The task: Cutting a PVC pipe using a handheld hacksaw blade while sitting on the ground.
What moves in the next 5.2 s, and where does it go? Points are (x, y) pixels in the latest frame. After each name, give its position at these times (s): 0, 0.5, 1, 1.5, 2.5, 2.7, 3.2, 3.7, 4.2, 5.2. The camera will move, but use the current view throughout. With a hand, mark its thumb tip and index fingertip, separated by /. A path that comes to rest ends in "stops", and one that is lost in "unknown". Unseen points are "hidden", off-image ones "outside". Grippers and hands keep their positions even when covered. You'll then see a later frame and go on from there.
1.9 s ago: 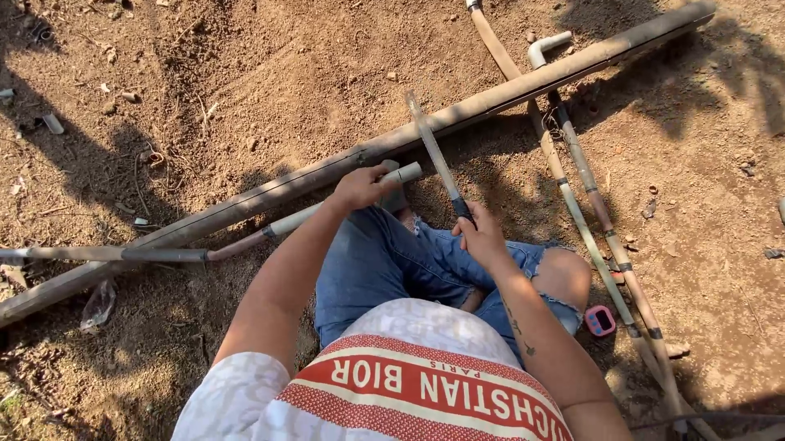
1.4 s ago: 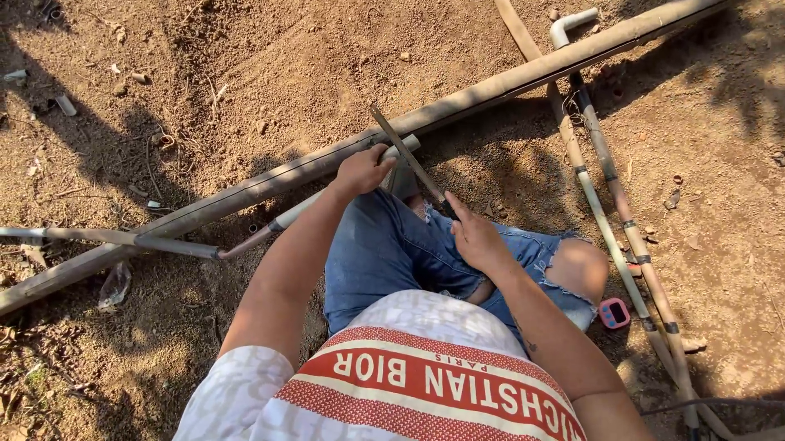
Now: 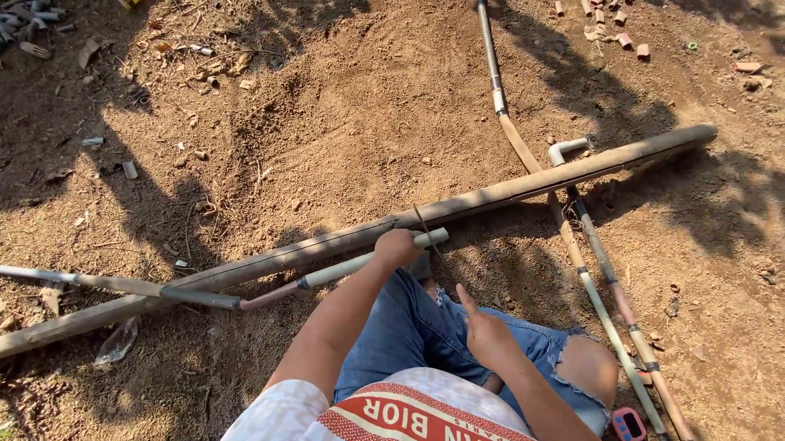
hacksaw blade with black handle: (437, 250) (436, 259) (430, 245) (433, 235) (435, 248) (435, 248) (450, 241) (440, 237) (434, 243) (434, 252)
pale grey PVC pipe with taped pink and grey sections: (318, 278) (314, 280) (313, 277) (313, 270) (321, 283) (321, 282) (338, 285) (327, 278) (321, 285) (313, 279)
left hand: (419, 249)/(420, 242) (409, 253)/(405, 261) (410, 252)/(405, 259) (412, 254)/(407, 262) (414, 258)/(416, 252) (417, 257)/(417, 253) (437, 282)/(434, 281) (426, 267)/(422, 272) (419, 265)/(414, 268) (409, 249)/(403, 260)
right hand: (469, 324)/(462, 285) (468, 324)/(457, 290) (457, 306)/(450, 274) (452, 292)/(447, 261) (463, 312)/(458, 274) (461, 311)/(457, 274) (465, 301)/(466, 264) (459, 290)/(459, 260) (461, 297)/(456, 267) (467, 318)/(460, 286)

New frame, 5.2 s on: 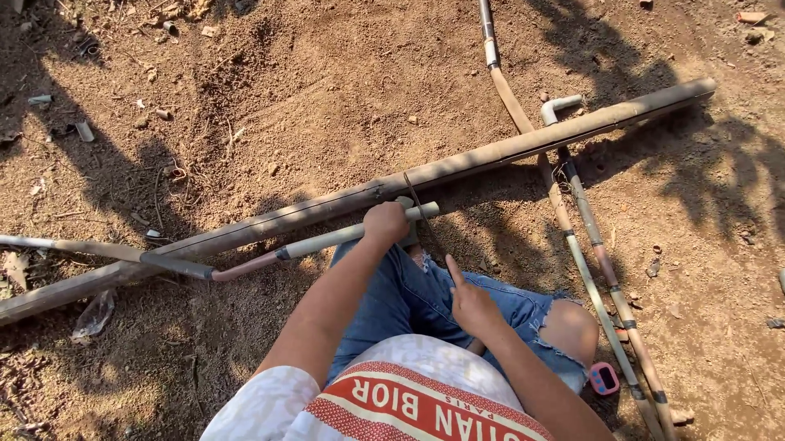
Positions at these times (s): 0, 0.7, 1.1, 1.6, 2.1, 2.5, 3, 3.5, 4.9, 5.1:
hacksaw blade with black handle: (426, 220) (421, 214) (426, 227) (423, 211) (425, 220) (431, 235) (427, 236) (438, 227) (437, 235) (437, 212)
pale grey PVC pipe with taped pink and grey sections: (299, 249) (297, 246) (295, 248) (301, 246) (300, 249) (298, 250) (298, 253) (314, 250) (305, 261) (314, 268)
left hand: (399, 217)/(393, 228) (399, 224)/(395, 235) (401, 225)/(397, 220) (402, 225)/(397, 234) (404, 226)/(399, 228) (401, 222)/(396, 221) (399, 226)/(395, 222) (425, 242)/(413, 229) (413, 245)/(403, 237) (424, 253)/(412, 243)
right hand: (458, 287)/(452, 255) (450, 277)/(445, 246) (450, 301)/(453, 266) (439, 274)/(442, 243) (448, 277)/(447, 255) (458, 304)/(459, 283) (453, 299)/(453, 287) (454, 282)/(453, 270) (464, 301)/(471, 265) (454, 282)/(454, 243)

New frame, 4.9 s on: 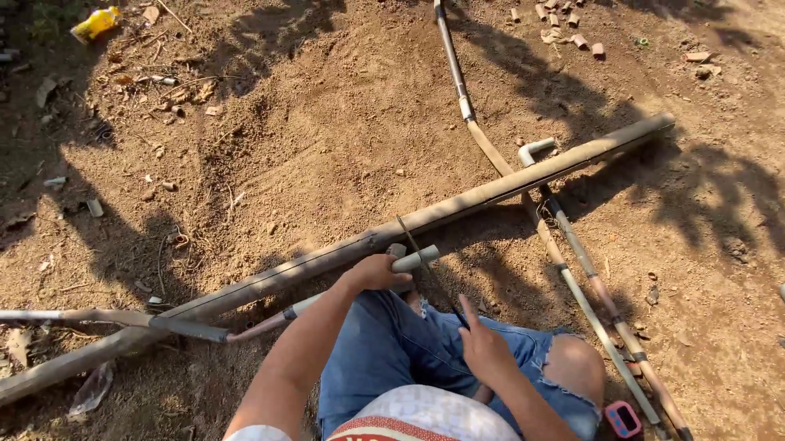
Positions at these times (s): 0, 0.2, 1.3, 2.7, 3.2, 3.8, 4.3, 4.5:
hacksaw blade with black handle: (428, 268) (425, 246) (430, 261) (434, 253) (435, 261) (431, 268) (429, 274) (421, 254)
pale grey PVC pipe with taped pink and grey sections: (302, 307) (311, 314) (308, 307) (317, 300) (311, 300) (307, 309) stops
left hand: (407, 280)/(397, 274) (419, 287)/(407, 278) (404, 282)/(397, 273) (416, 294)/(413, 284) (400, 271)/(397, 266) (394, 271)/(392, 273) (386, 266)/(386, 266) (385, 265)/(385, 266)
right hand: (462, 332)/(464, 295) (450, 314)/(446, 275) (459, 328)/(455, 291) (450, 310)/(447, 278) (458, 333)/(459, 293) (457, 341)/(457, 302) (457, 358)/(457, 313) (449, 325)/(449, 284)

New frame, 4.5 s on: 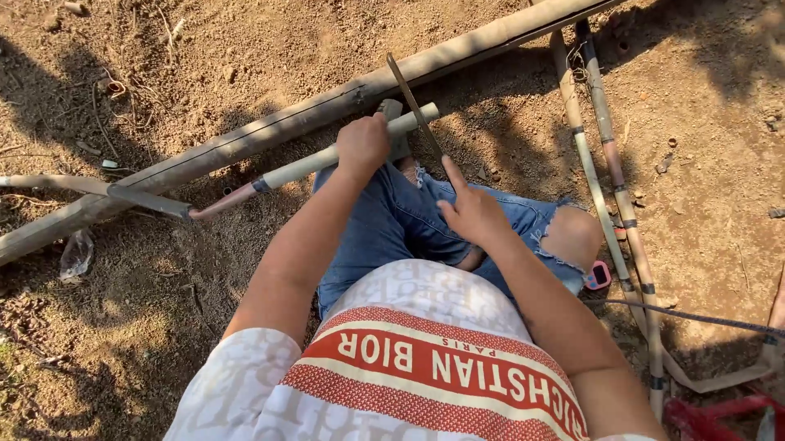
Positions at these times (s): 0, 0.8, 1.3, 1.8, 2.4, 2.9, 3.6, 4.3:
hacksaw blade with black handle: (420, 116) (412, 91) (413, 107) (424, 140) (468, 123) (509, 116) (435, 108) (446, 130)
pale grey PVC pipe with taped pink and grey sections: (280, 176) (280, 172) (275, 169) (274, 172) (276, 177) (279, 174) (278, 178) (298, 163)
left hand: (374, 127)/(374, 128) (379, 130)/(377, 133) (376, 129)/(374, 127) (375, 132)/(370, 127) (373, 130)/(366, 123) (390, 128)/(370, 123) (389, 129)/(368, 127) (436, 144)/(416, 136)
right hand: (445, 200)/(450, 155) (425, 176)/(431, 129) (434, 199)/(439, 153) (446, 236)/(452, 191) (478, 209)/(487, 181) (483, 209)/(483, 181) (466, 188)/(460, 172) (467, 210)/(471, 171)

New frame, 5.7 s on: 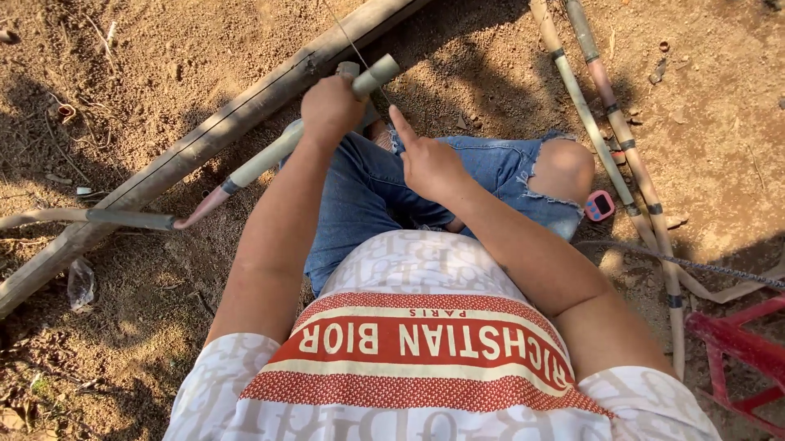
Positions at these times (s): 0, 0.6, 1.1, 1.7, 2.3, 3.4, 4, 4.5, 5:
hacksaw blade with black handle: (368, 71) (382, 87) (362, 68) (350, 55) (346, 59) (335, 49) (354, 64) (340, 57) (341, 78)
pale grey PVC pipe with taped pink and grey sections: (248, 173) (245, 173) (241, 174) (244, 173) (237, 174) (227, 168) (228, 166) (230, 169) (234, 183)
left hand: (357, 96)/(348, 94) (354, 97)/(345, 92) (356, 104)/(348, 92) (348, 95)/(343, 84) (339, 89)/(333, 82) (338, 97)/(332, 95) (341, 97)/(334, 94) (340, 106)/(336, 101) (330, 112)/(331, 123)
right hand: (406, 156)/(399, 105) (416, 167)/(410, 118) (403, 149)/(392, 106) (399, 145)/(386, 99) (397, 151)/(386, 104) (382, 145)/(375, 90) (388, 147)/(381, 91) (389, 142)/(380, 94) (395, 162)/(385, 116)

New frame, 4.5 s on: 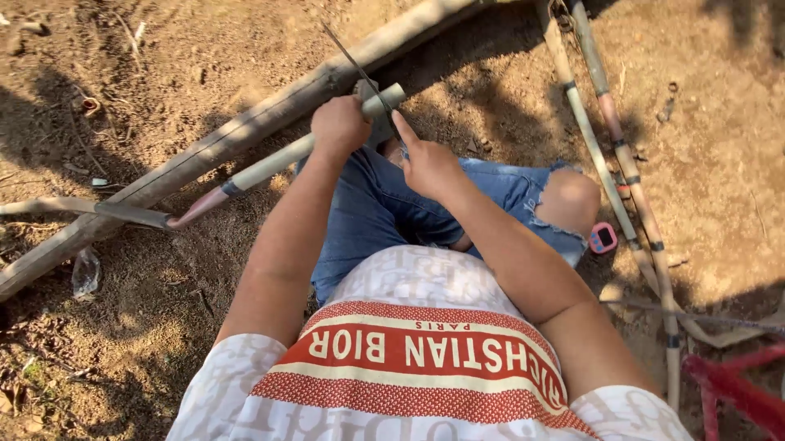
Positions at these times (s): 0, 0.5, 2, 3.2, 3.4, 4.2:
hacksaw blade with black handle: (363, 75) (363, 95) (364, 96) (362, 95) (392, 126) (377, 106)
left hand: (359, 121)/(356, 115) (349, 126)/(350, 136) stops
right hand: (406, 157)/(399, 111) (411, 177)/(403, 133) (408, 184)/(403, 134) (405, 178)/(402, 127) (433, 218)/(432, 165) (419, 195)/(419, 143)

